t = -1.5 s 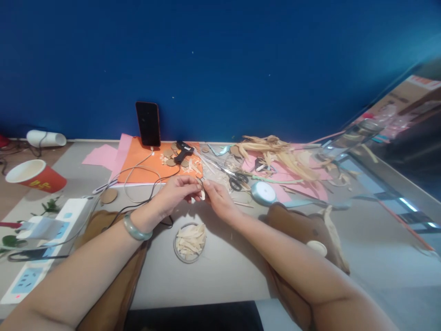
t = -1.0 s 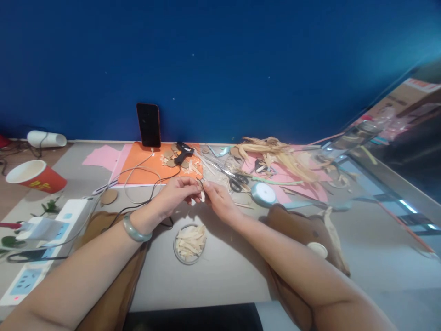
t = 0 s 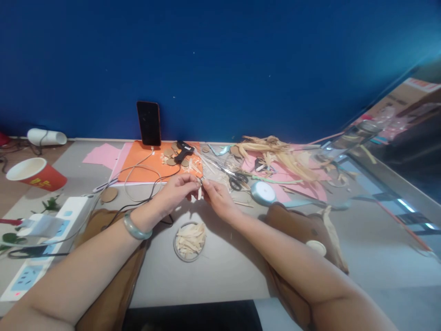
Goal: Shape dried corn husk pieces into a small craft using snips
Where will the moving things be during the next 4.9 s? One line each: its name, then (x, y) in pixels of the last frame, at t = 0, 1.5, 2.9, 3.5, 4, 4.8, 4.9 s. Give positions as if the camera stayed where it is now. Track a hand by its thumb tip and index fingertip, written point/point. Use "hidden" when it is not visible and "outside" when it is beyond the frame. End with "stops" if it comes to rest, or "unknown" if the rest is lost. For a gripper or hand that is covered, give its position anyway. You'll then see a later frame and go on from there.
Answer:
small black snips: (203, 183) (211, 180) (202, 183) (200, 183) (202, 184) (210, 181) (212, 181)
small dried corn husk piece: (200, 191) (199, 181) (201, 190) (202, 191) (201, 191) (200, 184) (200, 184)
left hand: (203, 185)/(197, 189) (200, 178)/(196, 178) (202, 183)/(197, 188) (203, 183)/(197, 187) (200, 183)/(197, 189) (198, 192)/(198, 189) (197, 190)/(197, 187)

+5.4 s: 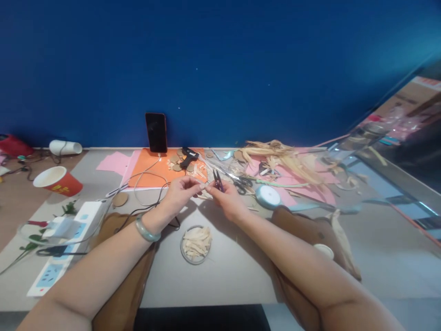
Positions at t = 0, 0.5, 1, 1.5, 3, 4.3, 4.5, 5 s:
small black snips: (218, 181) (213, 185) (208, 188) (210, 183) (205, 179) (216, 180) stops
left hand: (206, 186)/(201, 187) (202, 180)/(197, 184) (202, 181)/(197, 185) (202, 186)/(198, 189) (194, 193)/(197, 193) (199, 176)/(194, 181) (202, 179)/(196, 183) (206, 182)/(198, 186)
right hand: (205, 186)/(211, 190) (216, 176)/(208, 193) (209, 182)/(206, 199) (212, 179)/(210, 195) (207, 184)/(199, 182) (209, 186)/(206, 183) (208, 184)/(205, 182) (202, 187)/(204, 188)

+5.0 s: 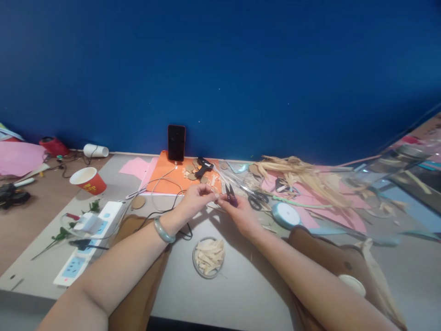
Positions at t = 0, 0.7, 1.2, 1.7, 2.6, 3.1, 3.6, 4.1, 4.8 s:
small black snips: (231, 196) (233, 196) (230, 196) (232, 195) (233, 196) (233, 195) (232, 196) (232, 195) (220, 197)
small dried corn husk piece: (217, 196) (217, 195) (216, 195) (219, 198) (219, 205) (219, 197) (218, 197) (219, 198) (211, 188)
left hand: (222, 194)/(213, 197) (220, 196)/(213, 198) (218, 193)/(214, 194) (221, 197)/(216, 194) (220, 204)/(218, 206) (219, 194)/(214, 196) (220, 196)/(216, 196) (219, 193)/(213, 194) (214, 186)/(208, 190)

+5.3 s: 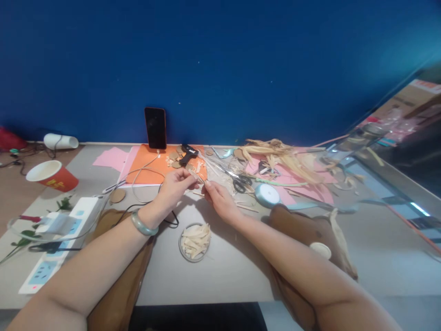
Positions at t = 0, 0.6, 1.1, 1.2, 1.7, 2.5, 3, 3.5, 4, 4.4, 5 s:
small black snips: (203, 183) (203, 182) (203, 182) (203, 182) (207, 183) (218, 178) (212, 182) (207, 187) (206, 188) (206, 187) (212, 183)
small dried corn husk piece: (196, 177) (197, 177) (197, 177) (197, 177) (197, 178) (207, 188) (204, 192) (204, 189) (205, 191) (204, 191) (201, 184)
left hand: (199, 175)/(194, 180) (200, 175)/(195, 180) (201, 175)/(196, 180) (200, 175)/(195, 180) (199, 174)/(194, 180) (207, 191)/(203, 193) (206, 188)/(201, 189) (205, 184)/(199, 185) (205, 181)/(199, 185) (204, 182)/(198, 186) (202, 178)/(197, 179)
right hand: (206, 180)/(204, 194) (206, 180)/(204, 194) (206, 179)/(205, 196) (206, 179)/(206, 196) (209, 176)/(206, 192) (209, 180)/(211, 185) (213, 175)/(208, 188) (208, 178)/(208, 196) (207, 179)/(208, 196) (206, 179)/(206, 196) (200, 186)/(204, 190)

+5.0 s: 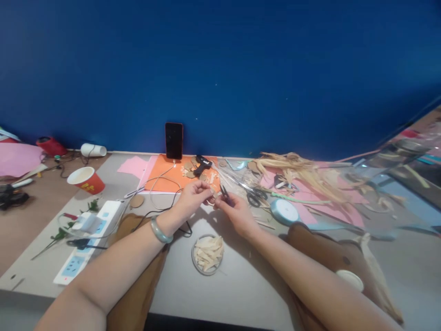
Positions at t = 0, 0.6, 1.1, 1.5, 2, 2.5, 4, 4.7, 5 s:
small black snips: (225, 195) (233, 190) (229, 189) (221, 198) (218, 196) (217, 196) (228, 192) (218, 195) (217, 194)
left hand: (216, 190)/(211, 191) (219, 200)/(214, 197) (221, 201)/(215, 201) (219, 194)/(214, 195) (220, 193)/(214, 196) (220, 194)/(213, 198) (218, 196)/(216, 196) (216, 192)/(212, 193) (216, 192)/(212, 194)
right hand: (214, 198)/(217, 202) (221, 192)/(225, 197) (224, 189)/(222, 199) (224, 189)/(222, 206) (221, 191)/(221, 208) (219, 192)/(220, 208) (218, 194)/(221, 199) (222, 192)/(217, 206) (220, 192)/(217, 208)

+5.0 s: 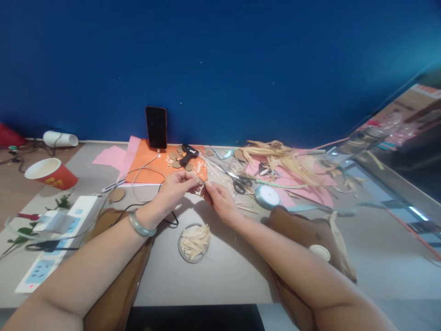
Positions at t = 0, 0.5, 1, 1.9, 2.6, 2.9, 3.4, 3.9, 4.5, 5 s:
small black snips: (203, 183) (203, 183) (215, 180) (210, 185) (205, 186) stops
right hand: (207, 180)/(204, 196) (206, 180)/(203, 196) (206, 182)/(208, 187) (213, 174)/(209, 193) (207, 180)/(204, 197) (206, 180)/(205, 198) (206, 181)/(209, 198) (209, 178)/(211, 198) (205, 181)/(210, 198) (205, 181)/(209, 199)

